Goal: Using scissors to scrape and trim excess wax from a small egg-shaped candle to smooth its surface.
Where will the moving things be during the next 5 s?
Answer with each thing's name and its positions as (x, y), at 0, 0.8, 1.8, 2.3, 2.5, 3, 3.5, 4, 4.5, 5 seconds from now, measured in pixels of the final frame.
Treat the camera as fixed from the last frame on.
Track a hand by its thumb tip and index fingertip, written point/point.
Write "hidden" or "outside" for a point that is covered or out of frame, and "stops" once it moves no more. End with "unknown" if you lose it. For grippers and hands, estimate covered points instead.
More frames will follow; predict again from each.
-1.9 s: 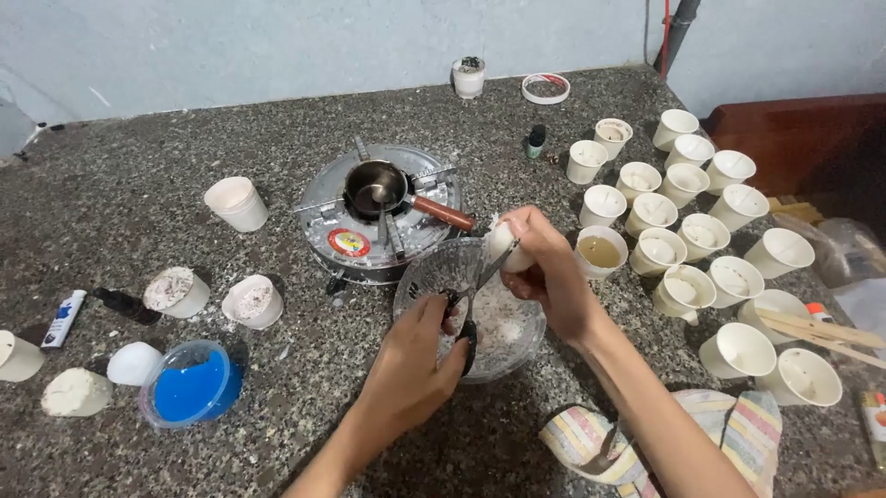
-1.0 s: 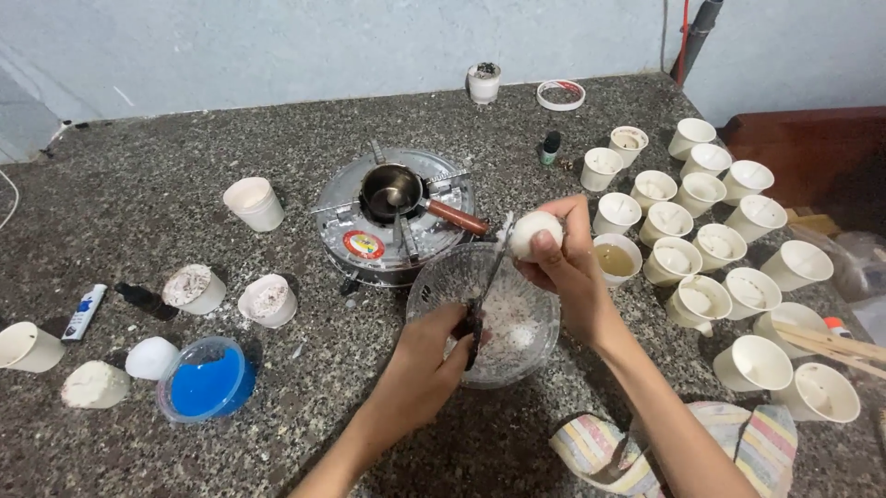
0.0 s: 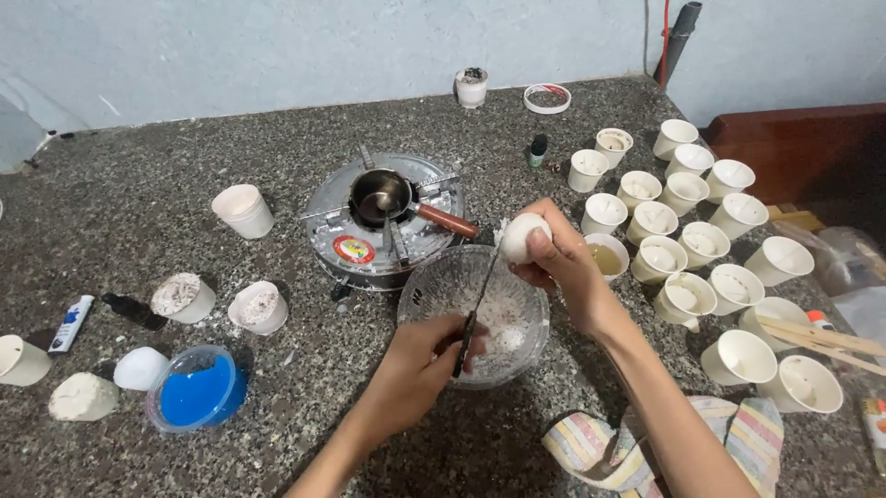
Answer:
small white egg-shaped candle: (525, 238) (516, 248) (506, 255) (511, 253) (513, 249) (506, 256) (516, 246) (505, 252) (507, 263) (518, 258)
black-handled scissors: (475, 311) (472, 313) (466, 308) (467, 307) (469, 306) (464, 305) stops
left hand: (464, 340)/(486, 339) (469, 343)/(487, 337) (458, 341)/(462, 341) (465, 341)/(461, 348) (455, 341)/(478, 340) (457, 342)/(454, 348) (456, 335)/(467, 338) (463, 339)/(451, 319) (456, 342)/(438, 285) (449, 344)/(440, 303)
right hand: (535, 232)/(516, 244) (516, 245)/(501, 256) (498, 260)/(491, 274) (503, 257)/(495, 270) (509, 255)/(491, 264) (497, 262)/(485, 273) (503, 254)/(497, 256) (513, 249)/(495, 267) (507, 244)/(506, 265) (521, 227)/(518, 250)

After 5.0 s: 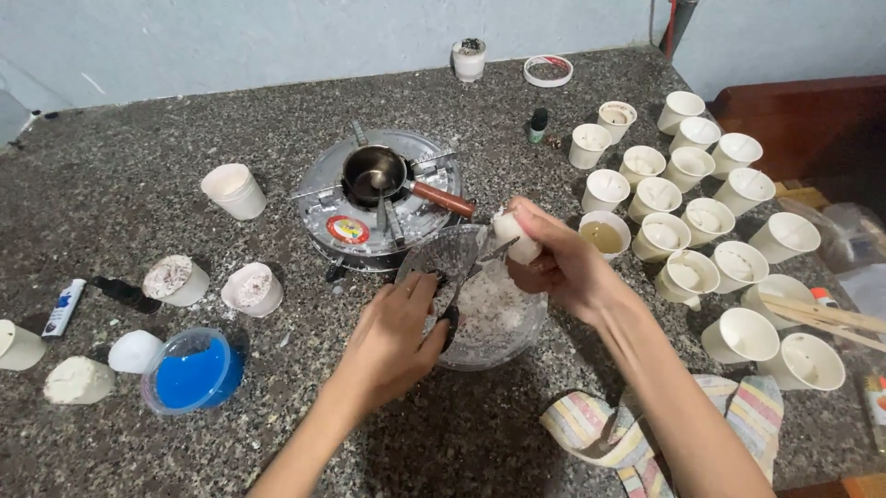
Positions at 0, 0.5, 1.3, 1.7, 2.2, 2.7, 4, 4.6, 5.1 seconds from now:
small white egg-shaped candle: (516, 237) (531, 222) (510, 236) (514, 234) (520, 224) (497, 238) (520, 231) (506, 245) (507, 230)
left hand: (447, 325)/(437, 284) (439, 313)/(438, 288) (445, 322)/(448, 296) (442, 317)/(443, 290) (449, 316)/(453, 297) (452, 321)/(429, 279) (447, 318)/(437, 293) (447, 323)/(446, 298) (450, 327)/(453, 307)
right hand: (520, 204)/(517, 228) (542, 188)/(522, 215) (514, 215)/(505, 216) (519, 208)/(505, 214) (529, 195)/(502, 214) (503, 218)/(481, 235) (520, 203)/(522, 242) (517, 218)/(501, 234) (515, 218)/(503, 218)

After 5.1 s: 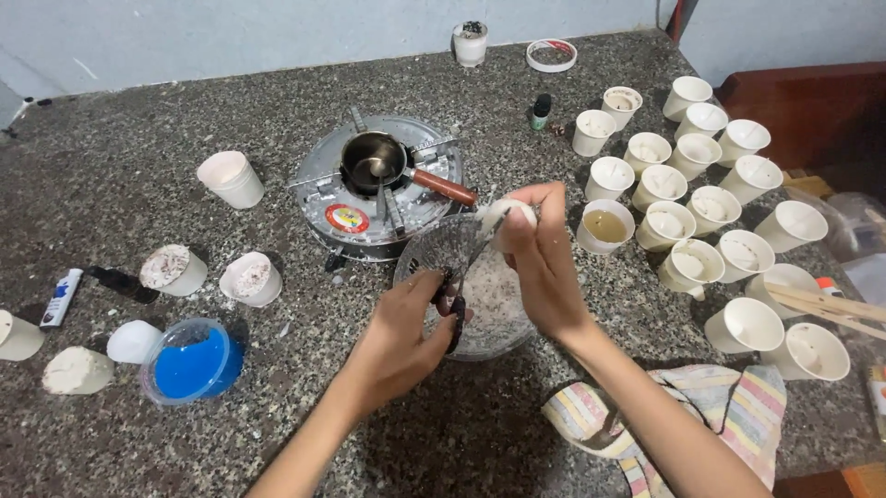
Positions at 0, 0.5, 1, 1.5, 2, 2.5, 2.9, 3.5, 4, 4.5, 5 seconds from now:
small white egg-shaped candle: (508, 219) (510, 215) (507, 214) (509, 213) (499, 221) (512, 219) (519, 226) (508, 249) (514, 246) (510, 235) (510, 235)
black-handled scissors: (461, 274) (456, 270) (454, 271) (453, 270) (451, 271) (449, 270) (449, 273) (439, 275) (450, 278) (446, 300) (446, 300)
left hand: (450, 317)/(453, 296) (444, 306)/(444, 279) (445, 310)/(440, 286) (441, 304)/(436, 279) (443, 310)/(430, 280) (435, 306)/(426, 278) (431, 308)/(431, 299) (408, 304)/(387, 306) (421, 276)/(420, 263) (683, 427)/(680, 345) (727, 493)/(758, 400)
right hand: (517, 205)/(504, 206) (503, 213)/(504, 209) (494, 210)/(496, 208) (498, 210)/(502, 209) (483, 224)/(491, 218) (490, 223)/(498, 217) (511, 208)/(512, 229) (493, 260)/(509, 255) (502, 254)/(514, 250) (499, 229)/(511, 235) (500, 233)/(507, 234)

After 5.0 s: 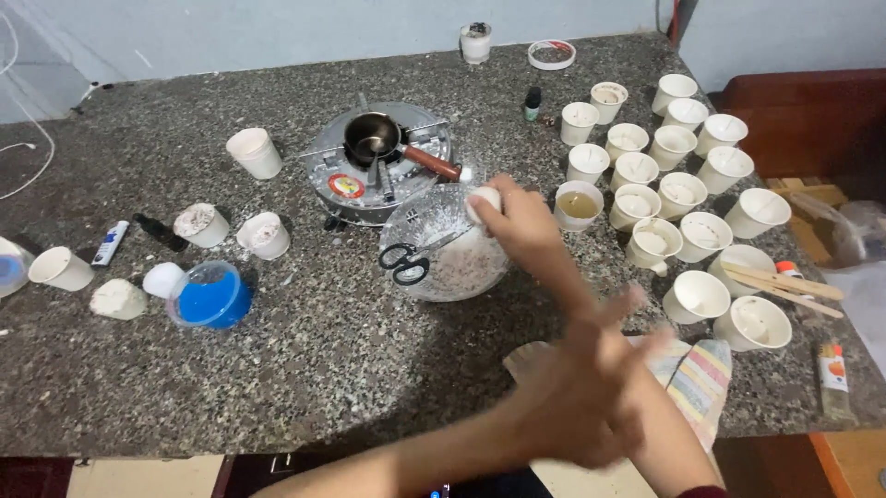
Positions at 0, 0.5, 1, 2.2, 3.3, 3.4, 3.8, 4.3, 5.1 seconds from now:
small white egg-shaped candle: (483, 203) (495, 193) (490, 182) (490, 156) (510, 185) (510, 190) (508, 195) (518, 196) (503, 199)
black-handled scissors: (422, 253) (422, 253) (422, 253) (434, 249) (432, 222) (440, 230) (441, 237) (437, 243) (448, 245)
left hand: (635, 414)/(660, 331) (638, 368)/(634, 319) (630, 394)/(650, 321) (414, 262)/(417, 245) (415, 248)/(411, 219) (420, 257)/(417, 228) (433, 278)/(435, 271) (426, 268)/(432, 275) (439, 288)/(437, 280)
right hand: (472, 199)/(482, 204) (485, 183)/(494, 195) (478, 173)/(489, 181) (477, 150)/(485, 156) (525, 163)/(488, 184) (519, 168)/(483, 184) (514, 178)/(473, 182) (532, 180)/(478, 190) (509, 189)/(487, 203)

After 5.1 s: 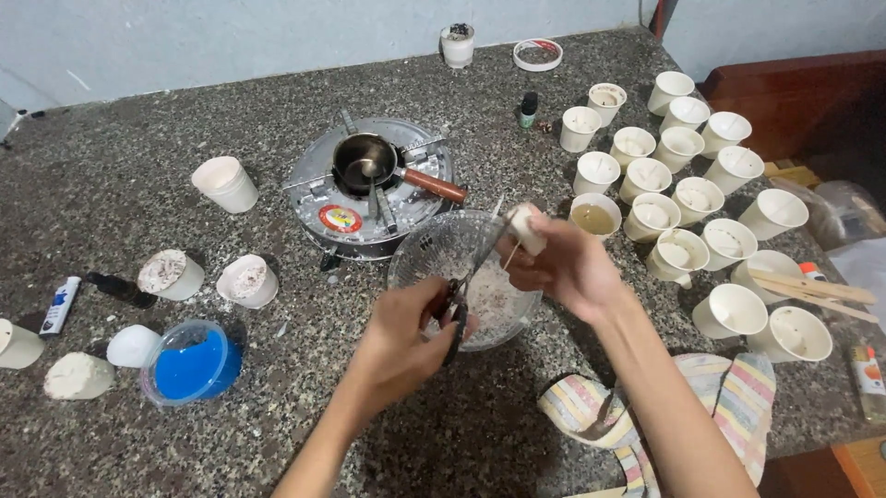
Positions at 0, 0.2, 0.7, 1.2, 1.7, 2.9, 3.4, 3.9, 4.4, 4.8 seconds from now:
small white egg-shaped candle: (526, 228) (514, 231) (503, 246) (514, 237) (522, 231) (522, 212) (507, 218) (510, 218) (510, 220) (510, 230)
left hand: (462, 333)/(458, 323) (459, 327)/(444, 287) (456, 327)/(432, 279) (452, 318)/(441, 281) (451, 312)/(445, 292) (454, 309)/(453, 292) (452, 321)/(448, 299) (452, 314)/(440, 286) (447, 314)/(440, 296) (446, 311)/(442, 299)
right hand: (535, 217)/(507, 232) (527, 216)/(499, 226) (527, 220)/(485, 244) (548, 219)/(511, 229) (562, 200)/(507, 214) (535, 207)/(506, 196) (491, 242)/(507, 196) (488, 248)/(510, 181) (496, 240)/(505, 192) (514, 221)/(497, 199)

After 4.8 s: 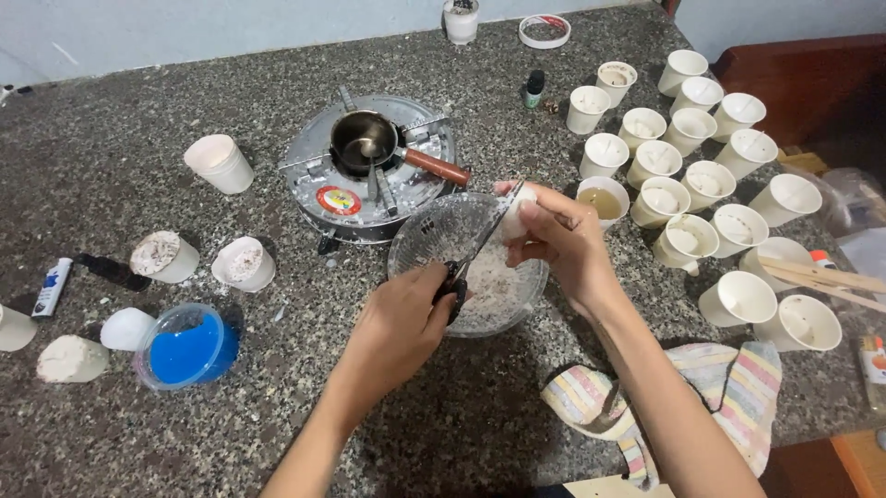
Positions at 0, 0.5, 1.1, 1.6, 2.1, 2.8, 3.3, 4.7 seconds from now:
small white egg-shaped candle: (516, 214) (504, 212) (507, 208) (505, 216) (498, 210) (478, 170) (501, 201) (501, 197)
black-handled scissors: (467, 264) (465, 262) (466, 261) (465, 265) (464, 258) (446, 240) (469, 256) (464, 254)
left hand: (449, 297)/(444, 285) (452, 300)/(452, 290) (459, 307)/(454, 296) (452, 303)/(445, 288) (448, 304)/(433, 272) (433, 285)/(421, 290) (462, 301)/(442, 288) (459, 297)/(442, 294)
right hand: (521, 205)/(503, 182) (499, 225)/(494, 178) (504, 223)/(501, 164) (496, 236)/(498, 170) (496, 232)/(496, 187) (475, 203)/(470, 146) (502, 222)/(495, 188) (493, 228)/(492, 174)

